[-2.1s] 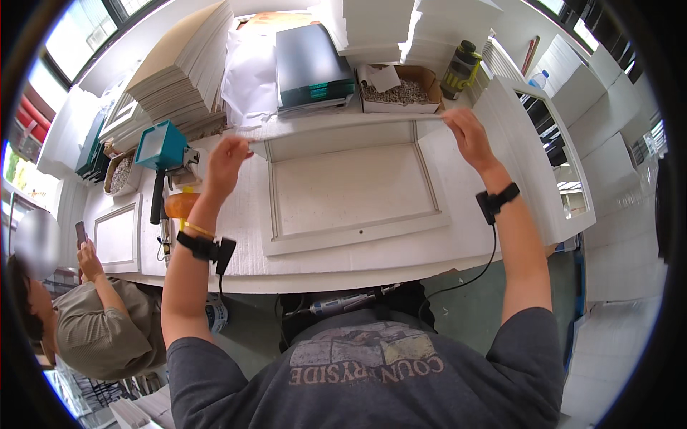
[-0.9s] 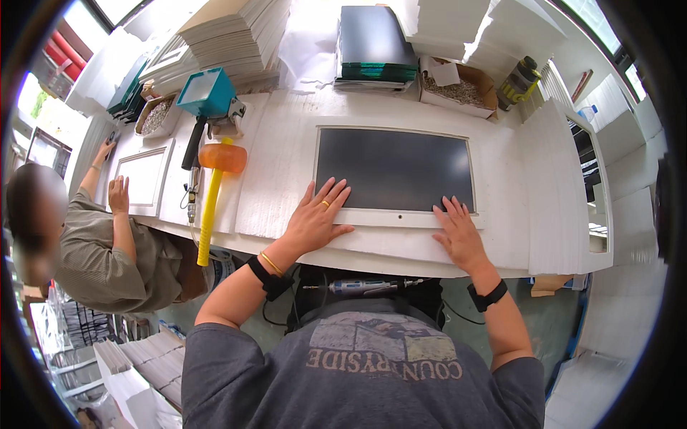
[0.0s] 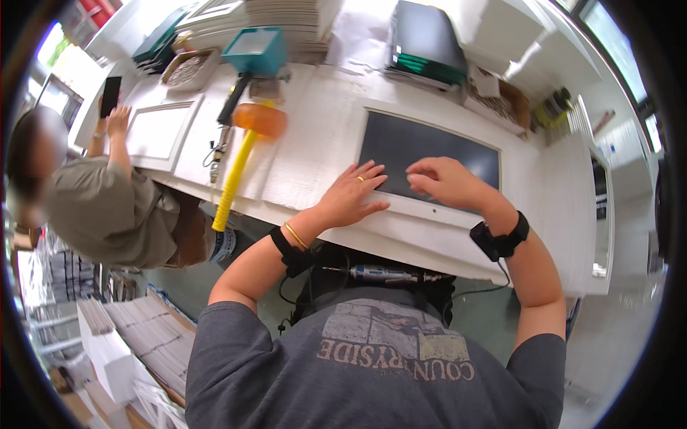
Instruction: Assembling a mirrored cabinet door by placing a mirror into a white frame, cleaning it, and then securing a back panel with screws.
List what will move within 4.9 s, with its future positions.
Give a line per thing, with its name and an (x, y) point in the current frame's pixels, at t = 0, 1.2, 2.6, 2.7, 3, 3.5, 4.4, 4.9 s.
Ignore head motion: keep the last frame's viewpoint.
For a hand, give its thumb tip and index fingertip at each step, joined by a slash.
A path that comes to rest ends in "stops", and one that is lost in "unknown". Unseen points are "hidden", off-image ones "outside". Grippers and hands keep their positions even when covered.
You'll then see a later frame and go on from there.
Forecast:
teal glue roller with black handle: (255, 53) (269, 42) (326, 41) (338, 46) (420, 86) (431, 110) (401, 141) (517, 181)
left hand: (382, 205)/(380, 170) (307, 132)/(287, 116) (315, 88)/(271, 85) (310, 88)/(266, 86) (356, 147)/(327, 117) (366, 182)/(346, 149) (347, 169)/(339, 144) (344, 172)/(339, 145)
right hand: (416, 183)/(416, 172) (259, 74)/(259, 78) (344, 81)/(343, 80) (363, 87)/(364, 87) (434, 122)/(433, 114) (444, 139)/(435, 127) (422, 162)/(415, 150) (512, 185)/(500, 173)

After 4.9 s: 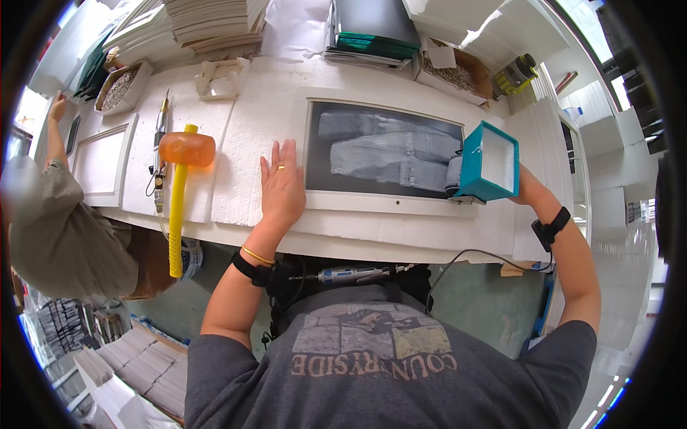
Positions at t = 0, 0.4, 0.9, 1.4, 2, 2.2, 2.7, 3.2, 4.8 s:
teal glue roller with black handle: (491, 162) (387, 102) (389, 78) (356, 47) (208, 20) (203, 24) (210, 41) stops
left hand: (299, 171)/(290, 142) (313, 170)/(293, 140) (314, 168)/(296, 141) (356, 123)/(373, 124) (181, 79)/(202, 80) (184, 74)/(201, 76) (191, 87)/(204, 90) (188, 75)/(187, 80) unknown
right hand: (485, 166)/(470, 153) (403, 137)/(396, 123) (398, 135)/(402, 139) (336, 91)/(353, 106) (457, 152)/(442, 145) (472, 178)/(461, 172) (469, 184)/(460, 178) (496, 188)/(486, 183) (500, 203)/(489, 208)

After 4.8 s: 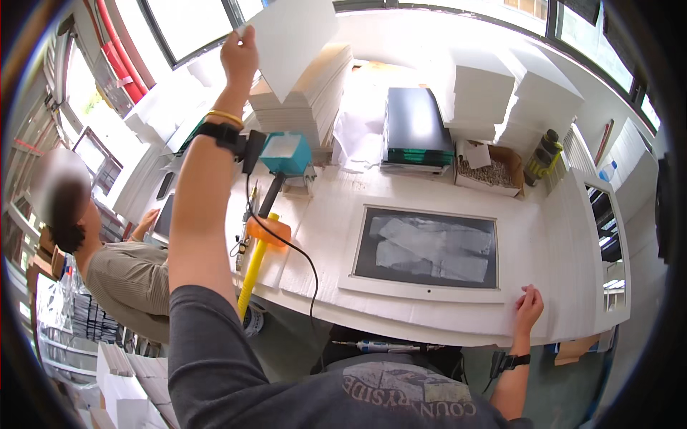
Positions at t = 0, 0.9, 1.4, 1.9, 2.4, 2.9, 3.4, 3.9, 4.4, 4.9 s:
white back panel: (292, 39) (445, 248) (433, 241) (431, 245) (420, 244) (428, 246) stops
left hand: (250, 27)/(244, 41) (350, 208)/(351, 210) (355, 227)/(353, 217) (371, 247)/(353, 228) (368, 249)/(352, 221) (368, 245)/(355, 213) (433, 241)/(424, 204) (431, 242)/(423, 205) (415, 245)/(417, 212) (403, 249)/(405, 217)
right hand: (531, 285)/(522, 291) (519, 259)/(521, 250) (504, 246)/(508, 238) (501, 251)/(512, 245) (481, 265)/(493, 241) (445, 274)/(451, 252) (440, 275)/(447, 253) (468, 252)/(483, 216) (482, 278)/(487, 236) (487, 288)/(489, 244)

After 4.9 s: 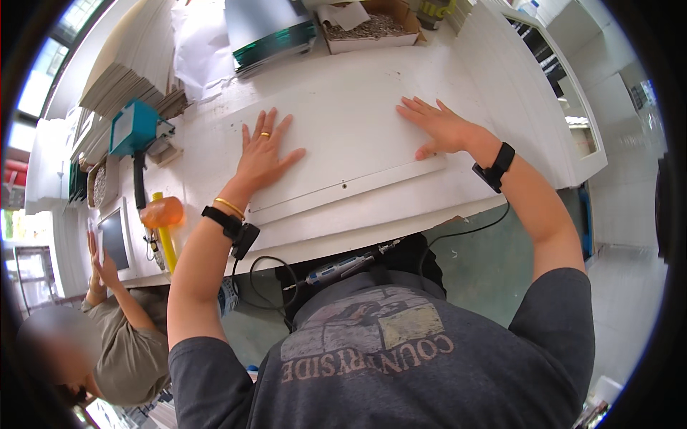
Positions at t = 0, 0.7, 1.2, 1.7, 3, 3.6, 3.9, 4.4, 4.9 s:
blue and silver pneumatic screwdriver: (341, 268) (353, 263) (376, 262) (540, 233) (484, 165) (482, 148) (493, 141) (421, 109) (262, 181)
handful of small screws: hidden hidden hidden hidden hidden (343, 23) (345, 28) (292, 157) (265, 199)
left hand: (301, 153)/(288, 117) (342, 281)/(338, 260) (362, 288)/(356, 257) (439, 177)/(448, 166) (359, 49)/(356, 48) (339, 17)/(344, 18) (345, 17)/(350, 19) (288, 138)/(297, 154) (253, 176)/(268, 187)
right hand: (422, 157)/(403, 107) (414, 195)/(401, 192) (409, 281)/(402, 262) (537, 263)/(545, 223) (449, 185)/(455, 161) (450, 162)/(459, 141) (458, 151)/(468, 130) (393, 129)/(411, 79) (251, 198)/(247, 158)

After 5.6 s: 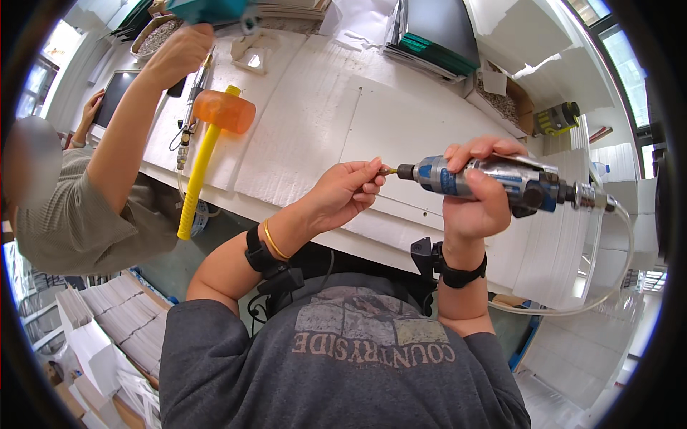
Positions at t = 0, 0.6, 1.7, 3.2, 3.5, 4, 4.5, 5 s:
blue and silver pneumatic screwdriver: (494, 182) (482, 159) (453, 118) (390, 78) (387, 77) (405, 79) (547, 243) (558, 272)
handful of small screws: hidden hidden hidden hidden hidden hidden (411, 171) (449, 197)
small metal screw: (385, 169) (377, 159) (368, 145) (348, 130) stops
left hand: (375, 157)/(388, 173) (345, 110)/(354, 99) (355, 165)/(364, 104) (355, 163)/(341, 130) (355, 163)/(341, 132) (353, 161)/(347, 123) (421, 156)/(429, 167) (465, 177)/(464, 190)
right hand: (478, 177)/(500, 145) (462, 153)/(480, 122) (421, 117)/(430, 90) (357, 92)/(356, 78) (355, 95)/(354, 82) (365, 93)/(368, 75) (533, 241)/(552, 218) (546, 269)/(563, 254)

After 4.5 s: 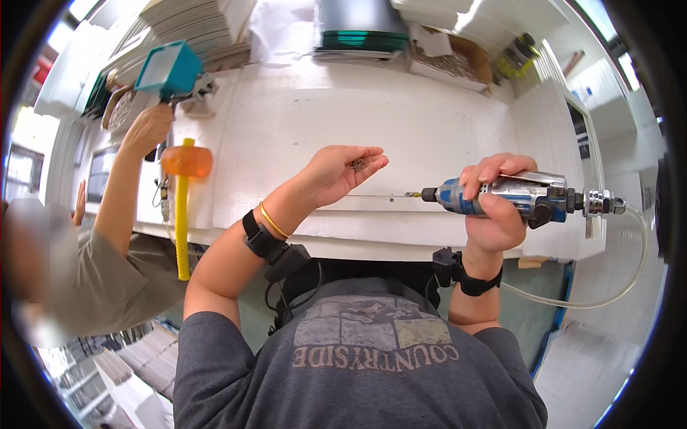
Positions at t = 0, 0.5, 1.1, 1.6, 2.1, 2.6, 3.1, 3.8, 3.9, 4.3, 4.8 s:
blue and silver pneumatic screwdriver: (510, 197) (544, 225) (542, 217) (541, 216) (537, 213) (544, 203) (542, 195) (532, 159) (528, 150) (520, 139) (515, 131)
handful of small screws: (360, 164) (409, 178) (420, 189) (427, 194) (429, 190) hidden hidden hidden hidden hidden hidden
small metal screw: hidden hidden (442, 181) (462, 184) (460, 180) (477, 173) (480, 170) (481, 156) (479, 154) (475, 154) (472, 154)
left hand: (364, 147)/(378, 154) (419, 152)/(426, 165) (437, 166)/(441, 181) (443, 166)/(445, 186) (447, 165)/(449, 184) (447, 134)/(437, 116) (445, 163)/(440, 119) (448, 186)/(444, 127) stops
right hand: (491, 200)/(508, 166) (527, 226)/(546, 202) (531, 212)/(548, 192) (529, 213)/(549, 194) (528, 208)/(546, 190) (535, 199)/(550, 181) (530, 188)/(545, 170) (514, 148)/(521, 139) (509, 140)/(515, 133) (499, 133)/(503, 127) (491, 130)/(494, 122)

